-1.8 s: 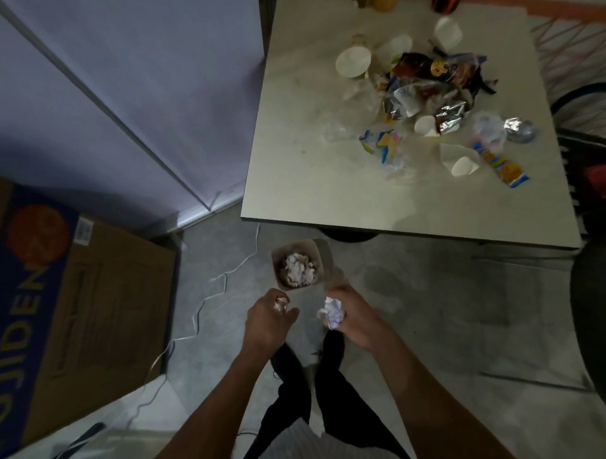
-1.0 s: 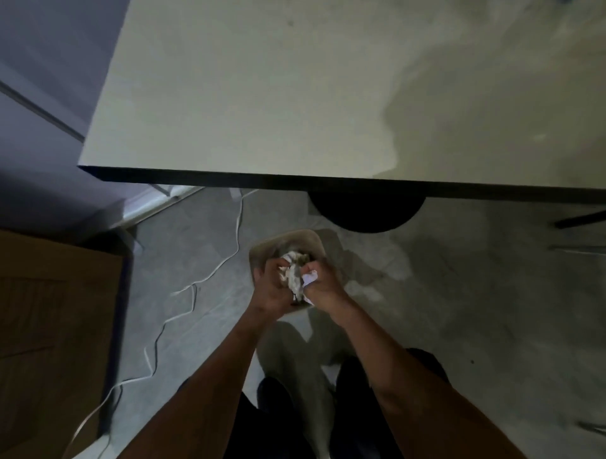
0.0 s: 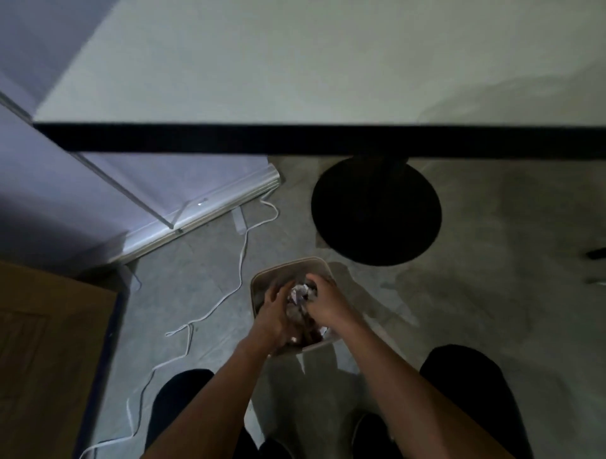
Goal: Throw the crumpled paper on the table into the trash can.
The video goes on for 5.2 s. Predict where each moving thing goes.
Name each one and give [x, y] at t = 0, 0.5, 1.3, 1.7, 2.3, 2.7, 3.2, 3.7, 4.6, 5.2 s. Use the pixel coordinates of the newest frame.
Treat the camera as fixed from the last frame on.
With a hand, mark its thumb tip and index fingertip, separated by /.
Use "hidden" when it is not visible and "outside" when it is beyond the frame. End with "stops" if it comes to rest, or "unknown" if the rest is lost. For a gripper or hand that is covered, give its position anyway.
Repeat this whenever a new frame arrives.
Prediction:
left hand: [309, 330]/[291, 280] [336, 344]/[306, 258] unknown
right hand: [304, 301]/[308, 276] [360, 310]/[375, 268] unknown

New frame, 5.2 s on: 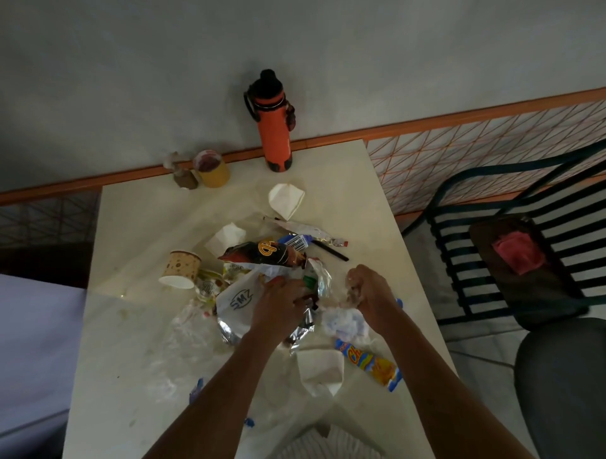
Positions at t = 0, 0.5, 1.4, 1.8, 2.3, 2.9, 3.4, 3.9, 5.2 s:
black and orange snack wrapper: [263, 253] [263, 253] [263, 253] [263, 253] [263, 253] [251, 252] [276, 247] [312, 258] [315, 335]
white foil-lined wrapper with logo: [240, 305] [240, 305] [240, 305] [240, 305] [240, 305] [240, 305] [242, 298] [228, 297] [248, 320]
left hand: [307, 296]/[304, 286] [303, 291]/[301, 285] [337, 293]/[333, 299] [322, 293]/[306, 289] [253, 277]/[251, 276] [209, 265]/[211, 265] [239, 298]/[215, 268] [216, 291]/[196, 268] [242, 318]/[224, 296]
right hand: [348, 280]/[345, 280] [347, 277]/[341, 269] [342, 259]/[346, 275] [316, 287]/[309, 275] [306, 282]/[303, 273] [256, 264]/[254, 239] [258, 229]/[267, 242] [303, 248]/[304, 246] [284, 294]/[291, 303]

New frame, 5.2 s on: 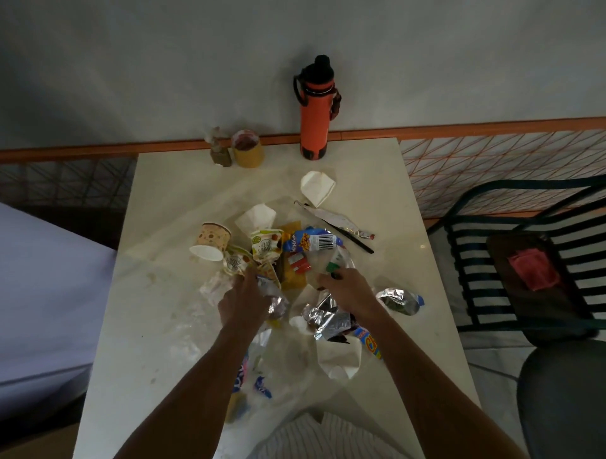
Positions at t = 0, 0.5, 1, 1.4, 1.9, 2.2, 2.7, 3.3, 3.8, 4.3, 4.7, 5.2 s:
black and orange snack wrapper: [336, 321] [331, 324] [337, 326] [341, 337] [350, 355] [367, 367] [379, 379] [390, 391] [392, 401] [404, 442] outside outside
white foil-lined wrapper with logo: [271, 299] [253, 281] [208, 281] [204, 341] [235, 347] [254, 350] [285, 355] [289, 359] [292, 378] outside outside outside
crumpled silver foil wrapper: [320, 310] [320, 310] [320, 310] [320, 310] [320, 312] [325, 306] [312, 295] [304, 308] [296, 321] [269, 397] outside outside
left hand: [269, 295]/[254, 272] [251, 276]/[248, 269] [230, 278]/[219, 282] [216, 306]/[221, 288] [315, 325]/[311, 303] [323, 320]/[313, 301] [313, 313]/[309, 314] [306, 320]/[302, 316] [307, 322]/[308, 332] [302, 434]/[309, 422] outside outside
right hand: [316, 276]/[321, 285] [311, 282]/[312, 284] [318, 280]/[322, 289] [319, 288]/[320, 292] [336, 305]/[333, 301] [364, 319]/[356, 309] [380, 329]/[373, 318] [392, 342]/[387, 331] [391, 343]/[386, 338] [394, 377]/[391, 388] [387, 413]/[405, 458] outside

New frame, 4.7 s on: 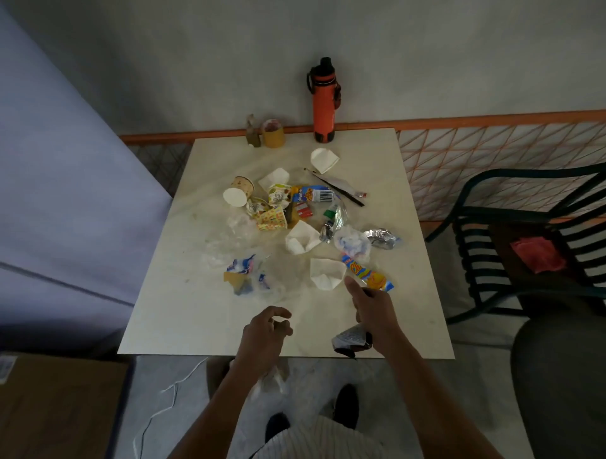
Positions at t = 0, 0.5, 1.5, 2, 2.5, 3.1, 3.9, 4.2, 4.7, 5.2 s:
black and orange snack wrapper: [352, 340] [281, 408] outside outside outside [233, 394] [240, 389] [235, 385] stops
white foil-lined wrapper with logo: [274, 376] [194, 434] outside outside outside hidden hidden hidden hidden hidden
crumpled silver foil wrapper: [232, 309] [187, 379] outside outside [153, 420] [198, 389] [233, 364] [223, 365] [223, 365] hidden
left hand: [284, 324]/[292, 318] [222, 363]/[203, 386] outside outside [178, 411]/[173, 420] [225, 364]/[229, 365] [235, 365]/[237, 358] [232, 383]/[227, 360] [182, 402]/[185, 382] [129, 406]/[138, 384]
right hand: [347, 279]/[356, 307] [297, 325]/[303, 371] outside outside [206, 407]/[202, 425] [231, 371]/[230, 366] [242, 371]/[247, 351] [236, 375]/[241, 354] [206, 405]/[212, 381] [177, 405]/[198, 376]

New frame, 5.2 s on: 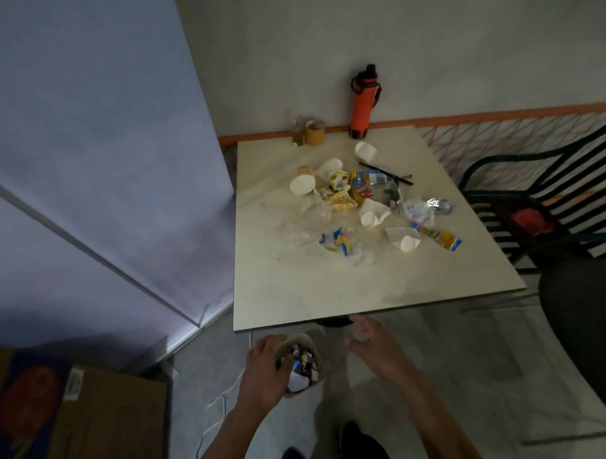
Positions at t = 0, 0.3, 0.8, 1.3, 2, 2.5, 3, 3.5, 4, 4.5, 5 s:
clear bag with blue and yellow print: [339, 242] [339, 242] [339, 242] [339, 242] [356, 245] [326, 249] [301, 255] [297, 225] hidden hidden hidden
clear plastic film: [300, 232] [300, 232] [300, 232] [300, 232] [300, 232] [300, 232] [312, 235] [330, 220] [400, 221] hidden hidden
crumpled white tissue: [313, 204] [313, 204] [313, 204] [313, 204] [313, 204] [313, 204] [313, 204] [313, 204] [308, 198] [311, 210] [353, 210]
left hand: [288, 356]/[287, 339] [306, 338]/[303, 315] [340, 280]/[328, 257] [370, 258]/[350, 219] [353, 250]/[354, 236] [334, 246]/[323, 250] [305, 256]/[299, 258] [297, 229]/[303, 214] [318, 202]/[306, 195] [318, 207]/[309, 212] [361, 206]/[356, 212]
right hand: [345, 341]/[348, 318] [364, 315]/[372, 290] [369, 259]/[375, 234] [384, 245]/[386, 225] [374, 224]/[376, 211] [318, 212]/[318, 192] [312, 233]/[305, 223] [336, 216]/[328, 219] [388, 189]/[385, 181] [418, 202]/[424, 187] [432, 201]/[427, 208]

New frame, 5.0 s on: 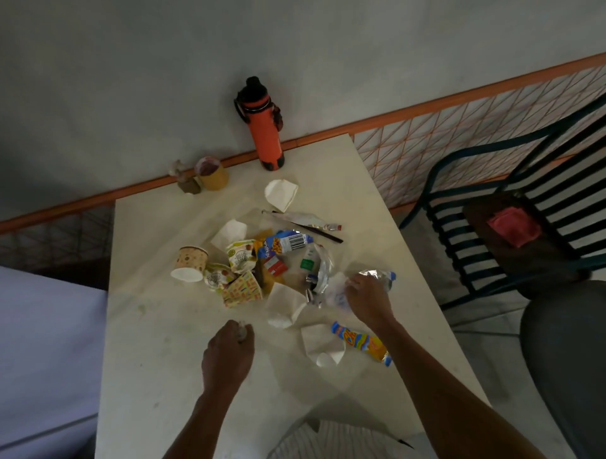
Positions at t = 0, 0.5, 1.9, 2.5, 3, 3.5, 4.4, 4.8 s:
whitish plastic bag with blue markings: [338, 292] [385, 296] [371, 318] [345, 344] [307, 420] outside outside outside
crumpled white tissue: [242, 330] [312, 296] [285, 313] [240, 361] [205, 441] outside outside outside
silver and blue foil wrapper: [319, 277] [321, 273] [302, 307] [302, 317] stops
left hand: [250, 328]/[243, 340] [322, 299]/[317, 286] [300, 321]/[295, 313] [240, 364]/[246, 354] outside outside outside outside
right hand: [356, 293]/[351, 303] [402, 279]/[395, 273] [366, 295]/[371, 305] [342, 313]/[333, 310] [286, 390]/[302, 406] outside outside outside

